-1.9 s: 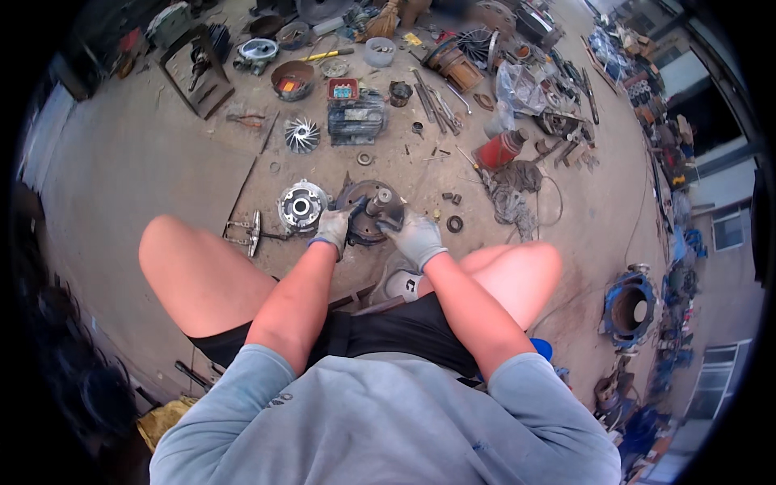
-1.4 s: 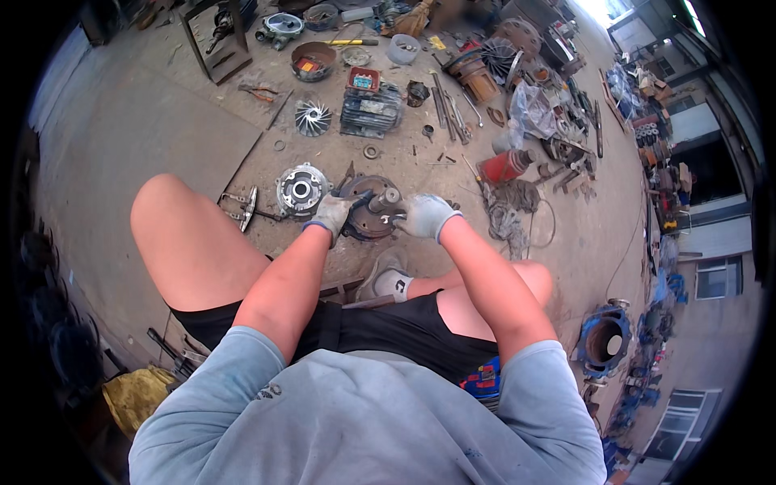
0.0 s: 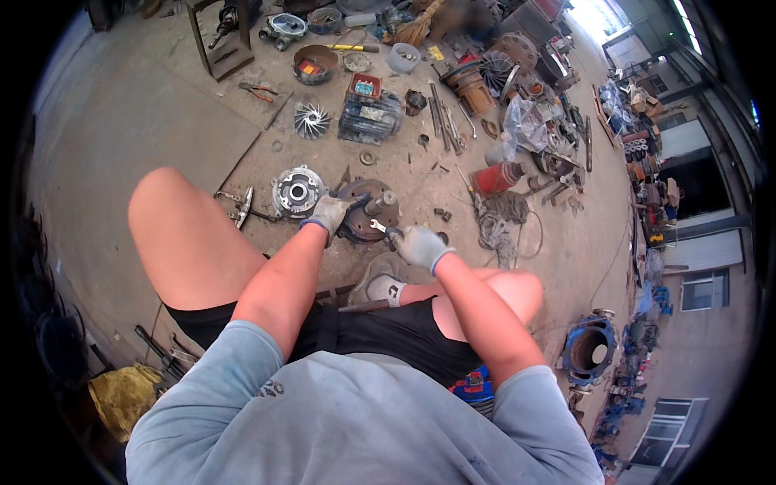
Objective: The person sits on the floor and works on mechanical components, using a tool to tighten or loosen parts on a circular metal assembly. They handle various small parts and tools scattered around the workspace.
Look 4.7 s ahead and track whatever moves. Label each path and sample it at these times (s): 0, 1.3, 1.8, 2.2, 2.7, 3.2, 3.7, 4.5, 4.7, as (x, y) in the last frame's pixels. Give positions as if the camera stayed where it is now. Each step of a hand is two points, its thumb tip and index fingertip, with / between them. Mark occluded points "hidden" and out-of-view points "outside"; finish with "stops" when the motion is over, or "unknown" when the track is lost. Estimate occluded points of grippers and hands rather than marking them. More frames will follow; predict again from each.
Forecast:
small silver wrench: (382, 228) (370, 239) (381, 211) (379, 215) (390, 230) (384, 233) (436, 159) (409, 218) (389, 232)
left hand: (355, 213)/(368, 198) (347, 208)/(361, 195) (345, 210)/(353, 192) (357, 199)/(355, 198) (366, 207)/(371, 199) (347, 212)/(365, 196) (343, 193)/(351, 189) (373, 192)/(367, 192) (371, 194)/(361, 191)
right hand: (394, 237)/(397, 241) (375, 249)/(370, 262) (394, 214)/(405, 211) (393, 210)/(397, 196) (406, 229)/(415, 223) (382, 239)/(372, 245) (420, 169)/(409, 175) (419, 228)/(417, 233) (400, 241)/(403, 251)

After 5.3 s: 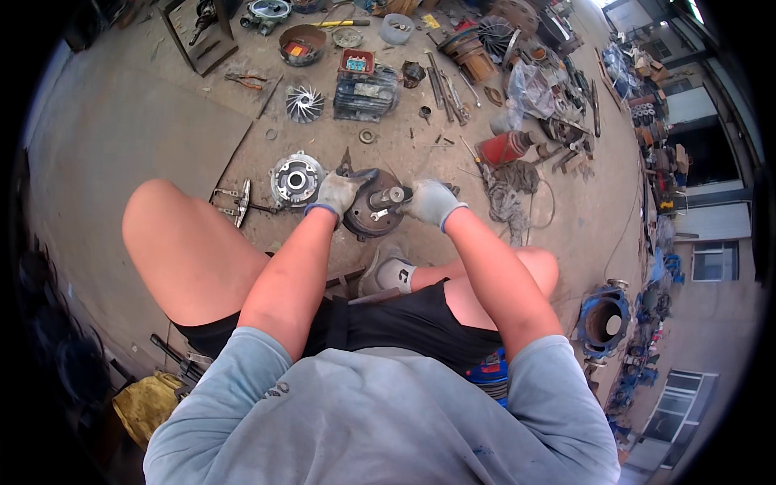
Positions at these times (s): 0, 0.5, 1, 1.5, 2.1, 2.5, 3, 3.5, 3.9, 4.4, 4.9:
rotor shaft with round metal end plate: (375, 201) (374, 201) (366, 196) (379, 192) (371, 196) (366, 192) (374, 194) (365, 213) (366, 213) (358, 206) (362, 196)
small silver wrench: (384, 212) (378, 225) (370, 220) (379, 215) (381, 216) (374, 213) (388, 219) (410, 152) (411, 187) (386, 208) (384, 201)
left hand: (377, 183)/(360, 178) (364, 174)/(358, 178) (354, 180)/(356, 173) (346, 181)/(357, 167) (346, 183)/(359, 172) (339, 181)/(344, 170) (344, 181)/(355, 170) (347, 177)/(333, 165) (348, 188)/(371, 174) (344, 180)/(365, 171) (339, 177)/(356, 165)
right hand: (400, 209)/(409, 199) (388, 232)/(388, 247) (381, 224)/(377, 243) (372, 220)/(361, 226) (388, 219)/(390, 239) (380, 213)/(375, 233) (389, 222)/(379, 233) (395, 162)/(391, 163) (417, 196)/(408, 206) (395, 209)/(410, 212) (387, 209)/(391, 213)

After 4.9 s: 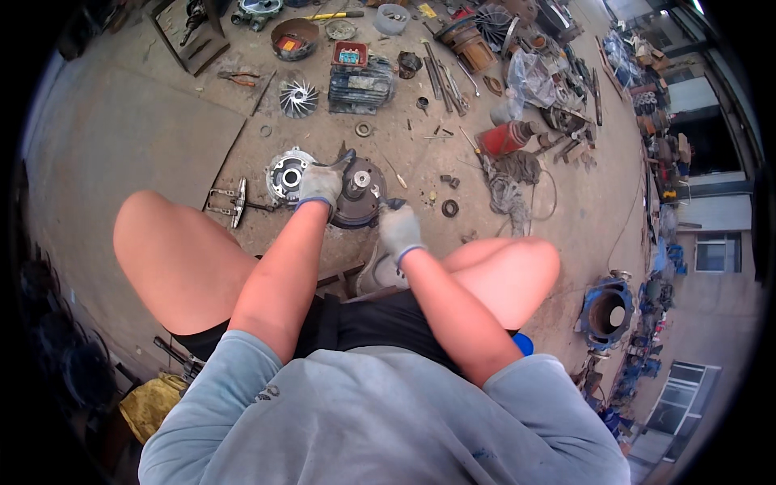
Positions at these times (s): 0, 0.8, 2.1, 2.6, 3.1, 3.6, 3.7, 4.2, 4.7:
rotor shaft with round metal end plate: (356, 192) (359, 201) (368, 218) (356, 207) (344, 213) (351, 202) (352, 199) stops
small silver wrench: (378, 196) (390, 198) hidden (376, 216) (366, 221) (372, 213) (376, 210) (429, 144) (363, 219)
left hand: (332, 173)/(349, 160) (346, 176)/(369, 164) (388, 175)/(359, 173) (372, 167)/(347, 161) (339, 192)/(337, 196) (339, 181)/(343, 180) (338, 179)/(354, 177) (333, 160)/(312, 160) (333, 176)/(329, 171)
right hand: (382, 204)/(386, 208) (394, 199)/(393, 192) (395, 212)/(398, 203) (383, 219)/(400, 217) (371, 223)/(383, 232) (375, 214)/(374, 235) (379, 210)/(373, 230) (423, 155)/(407, 161) (367, 220)/(363, 243)

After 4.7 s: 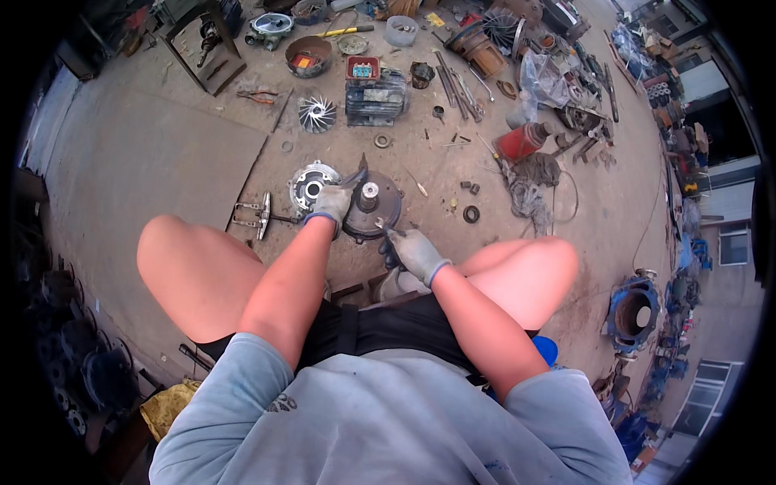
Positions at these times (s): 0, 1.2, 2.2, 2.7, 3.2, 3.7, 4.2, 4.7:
rotor shaft with round metal end plate: (370, 204) (387, 211) (380, 205) (382, 196) (367, 203) (376, 190) (375, 196) (377, 200)
small silver wrench: (383, 227) (384, 225) (374, 224) (439, 162) (428, 179) (417, 195) (383, 210) (385, 213)
left hand: (353, 187)/(350, 183) (372, 195)/(380, 186) (352, 188)/(355, 186) (354, 195)/(353, 191) (349, 188)/(341, 172) (346, 201)/(351, 174) (341, 201)/(350, 174) (357, 182)/(374, 169)
right hand: (387, 227)/(384, 249) (393, 227)/(409, 231) (378, 225)/(387, 242) (430, 171)/(425, 182) (377, 147)/(387, 164) (418, 198)/(407, 213) (389, 214)/(399, 232) (400, 210)/(412, 206)

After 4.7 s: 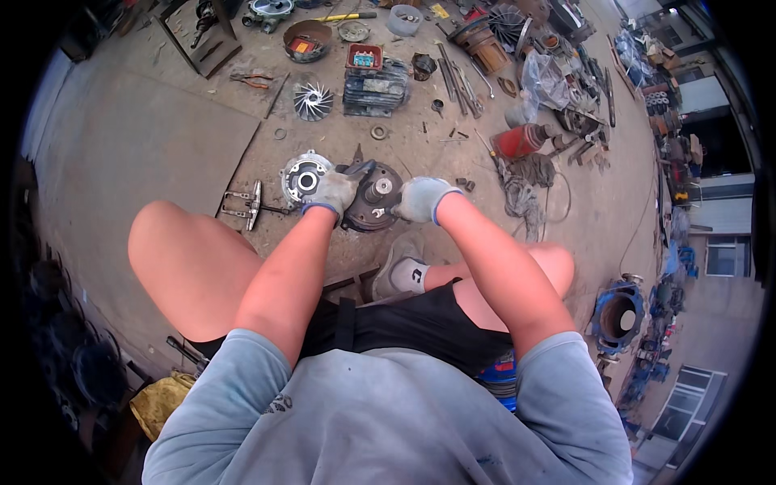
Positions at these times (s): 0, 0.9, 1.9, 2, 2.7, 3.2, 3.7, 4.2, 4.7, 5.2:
rotor shaft with round metal end plate: (373, 195) (376, 194) (373, 191) (369, 192) (351, 199) (342, 208) (336, 213) stops
small silver wrench: (383, 212) (385, 213) (382, 214) (377, 216) hidden hidden (484, 169) stops
black bearing ring: (465, 211) (465, 211) (465, 211) (465, 211) (465, 211) (465, 211) (467, 212) (450, 206) (495, 132) (492, 112)
left hand: (354, 176)/(372, 163) (351, 177)/(364, 163) (349, 165)/(352, 168) (351, 168)/(341, 174) (346, 166)/(340, 165) (333, 207)/(331, 175) (333, 211)/(319, 183) (331, 217)/(319, 189) (320, 195)/(318, 186) (329, 204)/(322, 181)
right hand: (398, 209)/(410, 205) (393, 218)/(402, 240) (382, 218)/(377, 232) (380, 220)/(371, 237) (528, 207)/(527, 205) (477, 215)/(474, 224) (455, 219)/(469, 218) (442, 212)/(447, 212) (488, 134)/(493, 137) (504, 202)/(517, 204)

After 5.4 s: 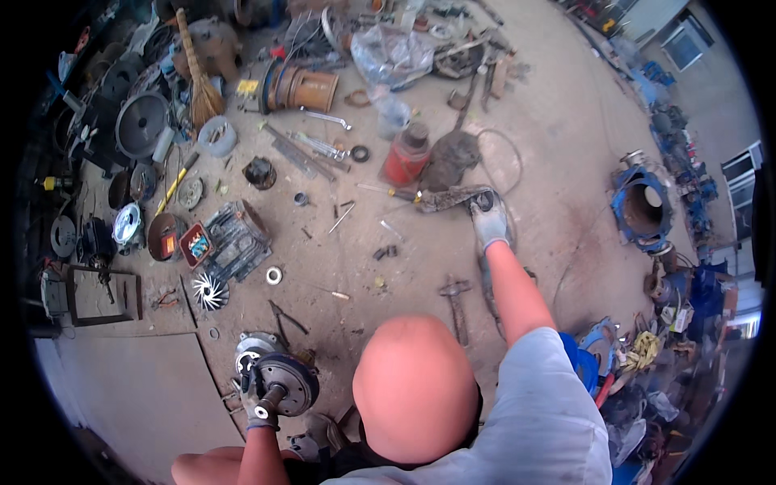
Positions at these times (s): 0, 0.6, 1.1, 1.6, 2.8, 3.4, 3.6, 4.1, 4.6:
rotor shaft with round metal end plate: (284, 384) (268, 371) (293, 373) (299, 385) (305, 384) (305, 377) (296, 371) (303, 362) (293, 343)
dirty gray rag: (467, 198) (706, 184) (299, 362) (268, 374) (264, 381) (276, 377) (276, 371) (273, 375) (306, 416)
left hand: (276, 386)/(257, 366) (252, 352)/(261, 351) (261, 362)/(266, 356) (272, 365)/(252, 346) (260, 355)/(240, 346) (261, 369)/(263, 361) (261, 367)/(261, 360) (264, 360)/(254, 347) (268, 357)/(262, 350)
right hand: (473, 204)/(486, 190) (742, 203)/(751, 190) (306, 330)/(298, 314) (275, 364)/(264, 348) (263, 367)/(263, 348) (276, 367)/(265, 344) (254, 358)/(255, 337) (260, 349)/(261, 329) (317, 407)/(310, 389)

